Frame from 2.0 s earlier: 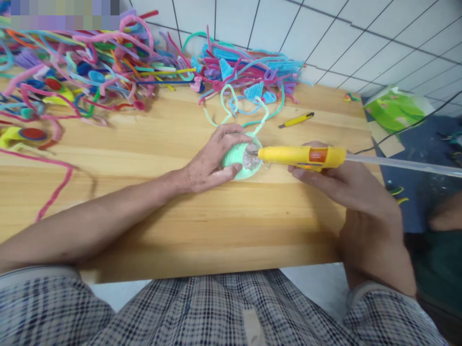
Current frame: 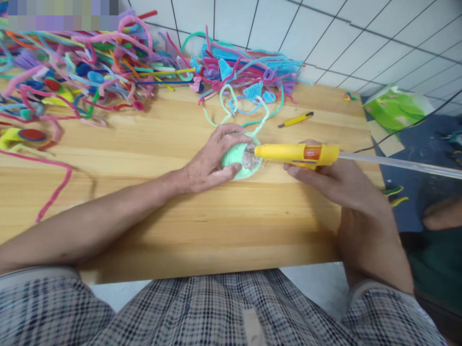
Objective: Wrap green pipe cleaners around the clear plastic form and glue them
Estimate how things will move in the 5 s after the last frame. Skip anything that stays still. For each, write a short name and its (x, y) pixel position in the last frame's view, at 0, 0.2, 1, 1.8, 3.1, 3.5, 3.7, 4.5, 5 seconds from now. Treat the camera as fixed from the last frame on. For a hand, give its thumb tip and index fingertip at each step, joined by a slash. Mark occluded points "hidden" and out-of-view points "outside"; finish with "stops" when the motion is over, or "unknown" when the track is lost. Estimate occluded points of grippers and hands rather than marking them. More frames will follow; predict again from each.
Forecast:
yellow hot glue gun: (298, 154) (354, 130) (337, 135) hidden (340, 133) stops
yellow utility knife: (297, 119) (297, 119) (297, 119) (298, 83) (259, 159) (256, 159) (259, 157) (289, 145) (292, 146)
right hand: (282, 171)/(292, 172) (320, 150)/(323, 146) (327, 157)/(334, 154) (298, 89)/(299, 90) (277, 166)/(255, 155) (276, 167)/(254, 153) (276, 165)/(256, 153) (292, 153)/(281, 140) (254, 173)/(257, 141)

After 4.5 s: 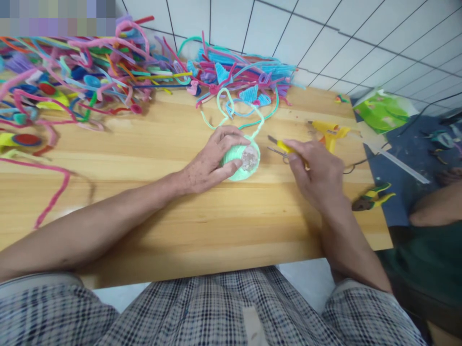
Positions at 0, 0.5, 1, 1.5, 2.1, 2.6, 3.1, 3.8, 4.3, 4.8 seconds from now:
right hand: (287, 154)/(276, 142) (252, 174)/(254, 144) (240, 179)/(252, 138) (240, 175)/(243, 142) (241, 173)/(243, 145) (241, 173)/(240, 145) (244, 172)/(242, 143) (242, 174)/(242, 146) stops

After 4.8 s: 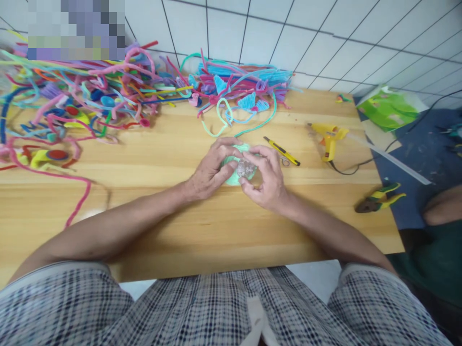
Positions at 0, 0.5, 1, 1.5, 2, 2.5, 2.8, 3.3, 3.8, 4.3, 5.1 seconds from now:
clear plastic form wrapped in green pipe cleaner: (239, 166) (241, 166) (239, 167) (239, 168) (239, 166) (242, 163) (241, 163) (241, 159) stops
left hand: (236, 165)/(243, 156) (235, 165)/(243, 159) (234, 162)/(239, 160) (236, 162)/(239, 159) (236, 172)/(243, 155) (234, 169)/(241, 159) (234, 166)/(241, 155) (231, 162)/(239, 151) (230, 163)/(239, 147) (229, 163)/(237, 151) (233, 163)/(236, 150)
right hand: (242, 177)/(242, 152) (240, 177)/(241, 152) (237, 182)/(239, 158) (235, 182)/(239, 158) (239, 180)/(241, 155) (239, 176)/(241, 151) (239, 173)/(242, 150) (238, 166)/(240, 145) (235, 168)/(241, 144) (236, 166)/(241, 144) (242, 165)/(244, 145)

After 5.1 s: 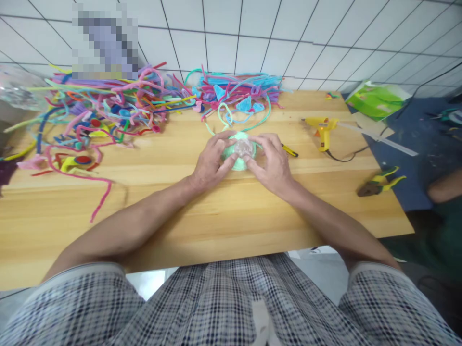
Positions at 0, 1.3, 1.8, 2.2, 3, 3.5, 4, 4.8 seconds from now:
left hand: (236, 156)/(237, 144) (235, 162)/(239, 147) (228, 147)/(234, 145) (234, 151)/(241, 141) (233, 155)/(237, 140) (240, 160)/(239, 142) (240, 159)/(240, 139) (239, 154)/(234, 139)
right hand: (244, 158)/(244, 140) (242, 168)/(240, 144) (241, 171)/(238, 147) (240, 173)/(236, 149) (243, 170)/(237, 149) (246, 171)/(243, 151) (251, 168)/(245, 148) (249, 168)/(244, 150)

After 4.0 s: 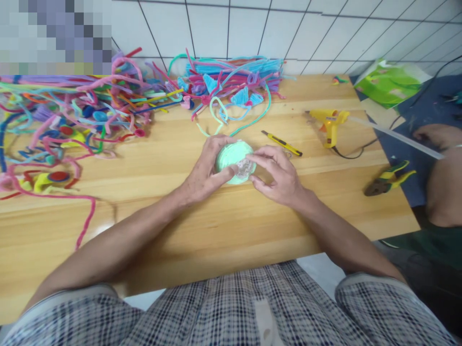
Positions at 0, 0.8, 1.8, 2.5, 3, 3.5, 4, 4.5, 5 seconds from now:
left hand: (238, 169)/(237, 143) (237, 163)/(231, 143) (237, 164)/(234, 141) (241, 160)/(233, 144) (236, 158)/(234, 141) stops
right hand: (251, 174)/(244, 156) (250, 174)/(242, 158) (249, 177)/(243, 162) (248, 175)/(241, 163) (250, 174)/(244, 163) (252, 174)/(243, 164) (251, 173)/(244, 163) (250, 175)/(243, 162) (240, 181)/(243, 157)

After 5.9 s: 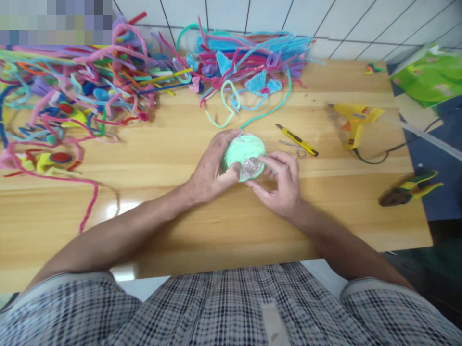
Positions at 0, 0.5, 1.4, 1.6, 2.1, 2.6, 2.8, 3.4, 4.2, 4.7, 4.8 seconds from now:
left hand: (242, 167)/(244, 136) (244, 173)/(243, 144) (240, 167)/(248, 153) (241, 169)/(249, 155) (240, 168)/(248, 152) (242, 170)/(248, 154) (241, 171)/(247, 152) (243, 173)/(249, 155) (241, 171)/(247, 153) (242, 175)/(246, 148) (242, 175)/(246, 147)
right hand: (248, 179)/(256, 157) (250, 177)/(255, 158) (252, 176)/(254, 155) (253, 176)/(253, 153) (257, 175)/(254, 151) (252, 182)/(254, 153) (251, 182)/(254, 153) (250, 182)/(253, 152) (245, 183)/(249, 151) (242, 178)/(247, 148) (242, 177)/(246, 148)

